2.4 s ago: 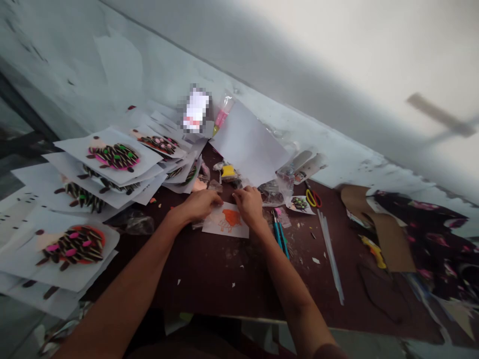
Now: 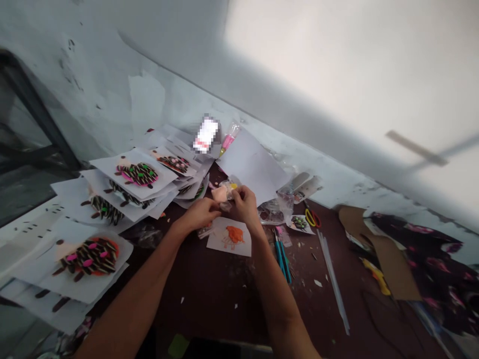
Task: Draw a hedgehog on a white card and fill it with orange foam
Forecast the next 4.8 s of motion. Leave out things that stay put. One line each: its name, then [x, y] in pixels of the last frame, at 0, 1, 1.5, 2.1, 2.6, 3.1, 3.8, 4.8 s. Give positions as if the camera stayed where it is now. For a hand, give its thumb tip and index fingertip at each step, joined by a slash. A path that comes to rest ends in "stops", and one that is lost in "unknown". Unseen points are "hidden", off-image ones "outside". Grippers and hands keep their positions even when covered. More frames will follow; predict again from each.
peach foam clay in clear wrapper: [221, 194] [224, 202] [216, 198] [217, 203] [211, 202] stops
left hand: [219, 214]/[221, 215] [229, 204]/[226, 202] [215, 199]/[214, 195] [218, 213]/[224, 214] [213, 222]/[219, 224] stops
right hand: [233, 191]/[232, 196] [239, 205]/[234, 207] [242, 212]/[238, 211] [235, 234]/[232, 235] [231, 231]/[229, 235] [228, 231]/[227, 235] [231, 238]/[225, 235] [235, 241]/[225, 233]

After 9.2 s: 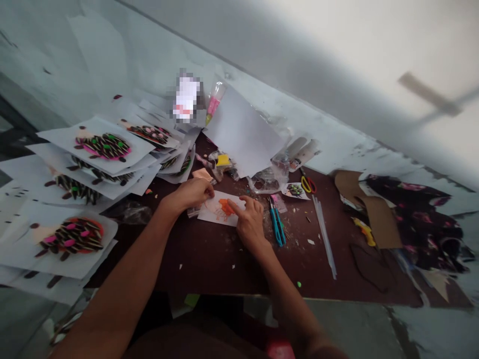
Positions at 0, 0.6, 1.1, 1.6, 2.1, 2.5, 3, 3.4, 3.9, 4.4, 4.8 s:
orange foam clay in clear wrapper: [192, 211] [214, 194] [223, 191] [228, 192] [236, 188] [239, 185] [239, 191] stops
left hand: [206, 195]/[212, 197] [225, 171]/[227, 174] [228, 187]/[227, 184] [229, 188]/[234, 181] [240, 198]/[236, 196] [240, 188]/[235, 192] [241, 191]/[232, 191] [239, 190]/[231, 191] [235, 184]/[230, 186] [237, 186]/[230, 188] [238, 188]/[233, 190]
right hand: [240, 212]/[226, 202] [215, 195]/[212, 205] [234, 191]/[227, 198] [233, 194]/[236, 201] [237, 192]/[241, 200] [242, 189]/[242, 191] [241, 188]/[238, 187] [242, 190]/[237, 191] [241, 190]/[235, 191] [240, 190]/[236, 191] [242, 191]/[241, 191]

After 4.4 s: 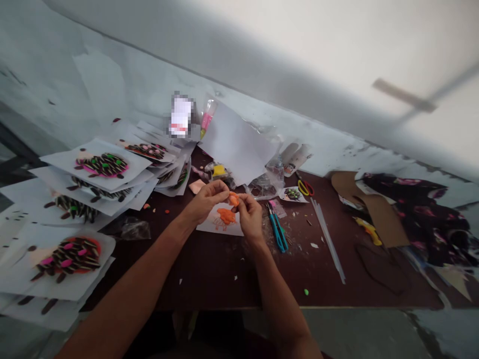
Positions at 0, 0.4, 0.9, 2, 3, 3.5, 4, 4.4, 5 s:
orange foam clay in clear wrapper: [234, 199] [235, 198] [235, 199] [230, 203] [229, 194] [227, 195] [217, 186] stops
small orange foam clay piece: hidden hidden hidden hidden hidden hidden [239, 199] [224, 213] [221, 212]
left hand: [233, 193]/[226, 195] [234, 195]/[230, 197] [232, 193]/[226, 195] [230, 194]/[226, 191] [233, 199]/[232, 181] [228, 195]/[227, 182] [218, 183]/[212, 176] [216, 185]/[210, 180] [217, 188]/[212, 183]
right hand: [237, 197]/[233, 199] [239, 198]/[238, 198] [235, 197]/[235, 198] [232, 200]/[232, 201] [232, 199]/[232, 203] [233, 197]/[233, 202] [237, 197]/[236, 197] [226, 214]/[225, 213] [221, 219]/[216, 221]

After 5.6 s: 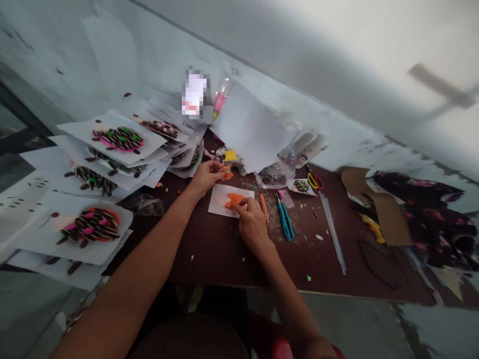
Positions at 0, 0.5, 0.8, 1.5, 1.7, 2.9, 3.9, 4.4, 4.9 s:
orange foam clay in clear wrapper: [226, 175] [226, 174] [225, 174] [240, 187] [242, 190] [241, 195] [238, 194] [221, 173] [213, 172]
small orange foam clay piece: hidden hidden hidden hidden hidden hidden hidden [257, 196] [245, 204]
left hand: [230, 174]/[224, 168] [230, 174]/[223, 168] [231, 173]/[224, 167] [240, 188]/[241, 178] [241, 187]/[242, 177] [243, 188]/[244, 182] [241, 185]/[242, 184] [221, 165]/[223, 165] [210, 166]/[215, 166]
right hand: [242, 209]/[230, 205] [246, 211]/[232, 206] [242, 212]/[230, 206] [238, 194]/[243, 191] [241, 192]/[241, 192] [250, 190]/[246, 192] [240, 195]/[240, 196] [257, 195]/[258, 190] [245, 206]/[245, 204]

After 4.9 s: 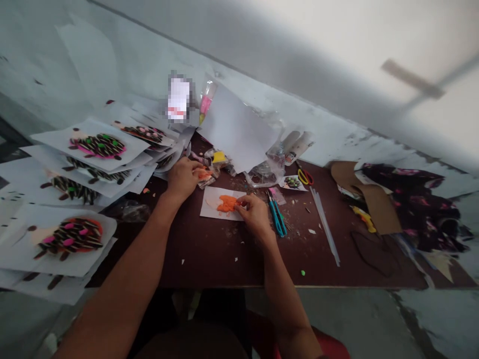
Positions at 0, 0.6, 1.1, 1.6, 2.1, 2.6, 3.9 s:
left hand: [199, 168]/[204, 168] [207, 174]/[211, 174] [205, 193]/[213, 194] [199, 198]/[208, 196] stops
right hand: [236, 206]/[236, 204] [238, 204]/[233, 204] [242, 204]/[230, 199] [228, 210]/[219, 209] [231, 208]/[219, 206] [230, 209]/[220, 207] [222, 211]/[215, 209]

